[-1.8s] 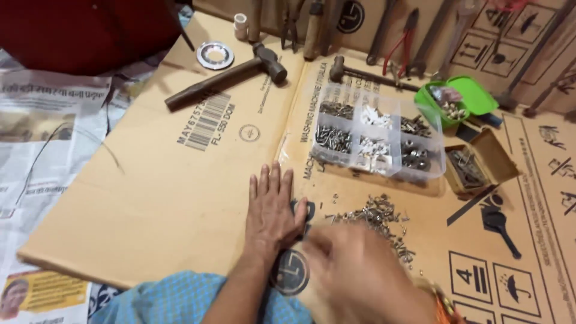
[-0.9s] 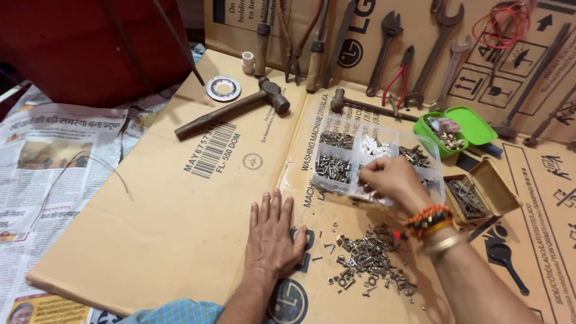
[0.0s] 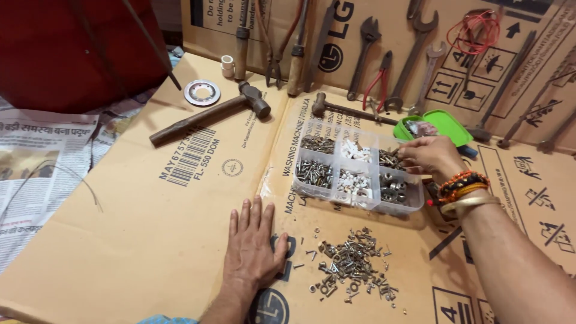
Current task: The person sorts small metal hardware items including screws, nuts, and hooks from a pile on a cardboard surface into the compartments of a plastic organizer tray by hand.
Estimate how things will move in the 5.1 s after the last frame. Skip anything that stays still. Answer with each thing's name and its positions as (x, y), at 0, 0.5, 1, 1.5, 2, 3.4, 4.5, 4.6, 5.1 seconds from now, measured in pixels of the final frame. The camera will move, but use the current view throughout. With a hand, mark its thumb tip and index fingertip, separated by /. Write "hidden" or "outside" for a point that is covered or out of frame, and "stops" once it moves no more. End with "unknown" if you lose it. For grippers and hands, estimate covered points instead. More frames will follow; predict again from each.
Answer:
thin metal nail: hidden hidden hidden (359, 259) (451, 206) hidden hidden hidden hidden
right hand: (402, 150)/(401, 151) (367, 252)/(365, 247) (369, 258)/(370, 254) (361, 263)/(362, 256) (456, 207)/(459, 205) (365, 209)/(364, 206) (358, 246)/(353, 237) (357, 246)/(349, 239) (360, 242)/(356, 233)

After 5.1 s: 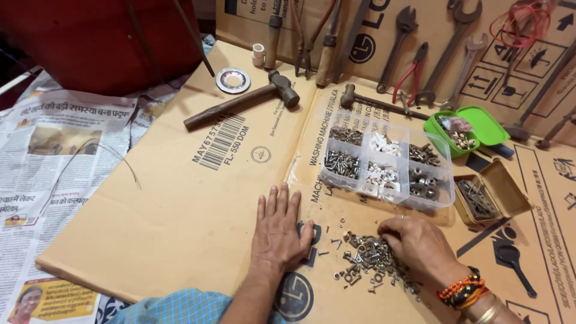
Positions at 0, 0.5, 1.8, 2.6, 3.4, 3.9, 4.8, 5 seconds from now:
short metal screw: hidden hidden (382, 228) (376, 157) hidden hidden hidden hidden
thin metal nail: hidden hidden hidden hidden hidden (402, 225) (474, 203) (488, 201)
right hand: (385, 236)/(382, 227) (397, 225)/(388, 226) (386, 232)/(384, 223) (381, 162)/(380, 160) (414, 186)/(415, 182) (408, 229)/(404, 222) (477, 209)/(479, 204) (491, 201)/(494, 193)

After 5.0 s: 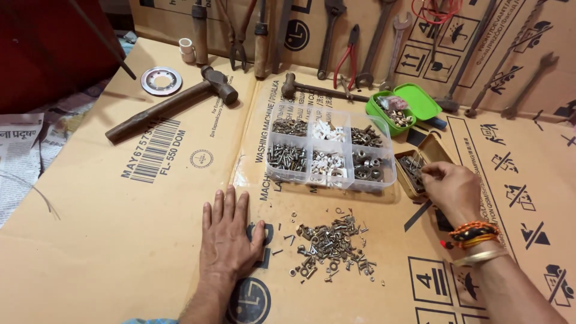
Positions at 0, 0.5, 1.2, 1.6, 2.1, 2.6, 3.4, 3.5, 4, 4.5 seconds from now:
short dark screw: hidden hidden (314, 213) (314, 213) (314, 213) (314, 213) (314, 213) (314, 213) (311, 213) (311, 201)
right hand: (423, 173)/(425, 165) (329, 251)/(323, 236) (343, 221)/(338, 214) (344, 222)/(344, 220) (342, 224)/(345, 218) (351, 204)/(350, 203) (367, 201)/(367, 195) (361, 219)/(358, 213) (314, 218)/(318, 214) (309, 204)/(311, 203)

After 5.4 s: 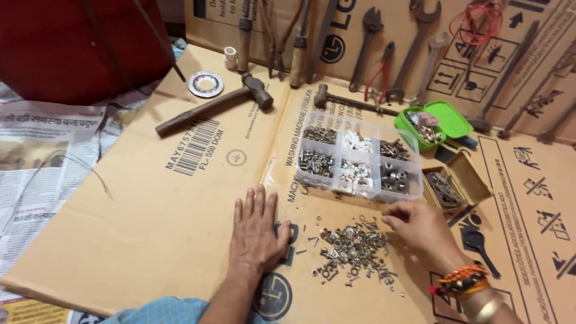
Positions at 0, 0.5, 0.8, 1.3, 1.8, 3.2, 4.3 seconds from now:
small steel screw: hidden (353, 220) (357, 217) (335, 158) hidden hidden hidden
right hand: (383, 215)/(383, 211) (355, 217)/(358, 214) (358, 220)/(360, 213) (340, 162)/(338, 157) (349, 234)/(355, 234) (350, 237)/(353, 241) (391, 197)/(391, 192)

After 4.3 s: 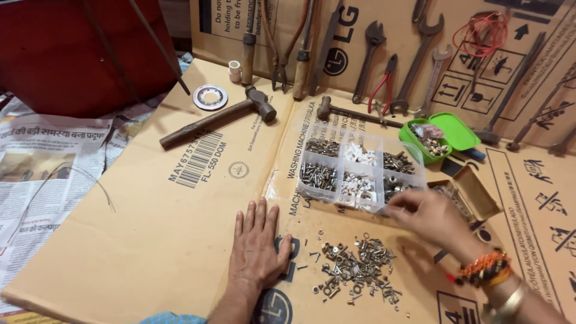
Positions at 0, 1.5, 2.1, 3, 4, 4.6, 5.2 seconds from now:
small metal fitting: hidden hidden (353, 254) (460, 133) hidden hidden hidden
right hand: (393, 213)/(393, 208) (377, 245)/(371, 246) (355, 263)/(353, 257) (458, 135)/(460, 132) (367, 263)/(361, 255) (354, 158)/(354, 156) (379, 245)/(379, 238)

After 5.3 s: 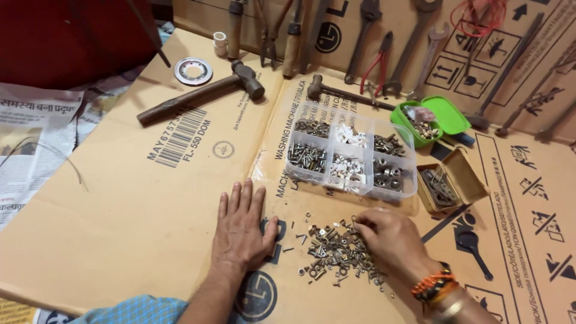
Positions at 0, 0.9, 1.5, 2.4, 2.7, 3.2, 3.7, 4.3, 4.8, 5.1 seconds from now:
small brass screw: (355, 222) (348, 213) (355, 202) (450, 182) (410, 157) (322, 129) hidden hidden hidden hidden
small metal ring: hidden hidden hidden hidden hidden hidden (307, 212) (358, 208) (409, 170) (403, 163)
right hand: (361, 226)/(361, 221) (353, 212)/(348, 212) (365, 201)/(356, 200) (454, 180)/(455, 177) (414, 163)/(415, 154) (326, 132)/(324, 125) (314, 213)/(312, 205) (364, 215)/(361, 209) (413, 174)/(411, 170) (406, 166)/(405, 162)

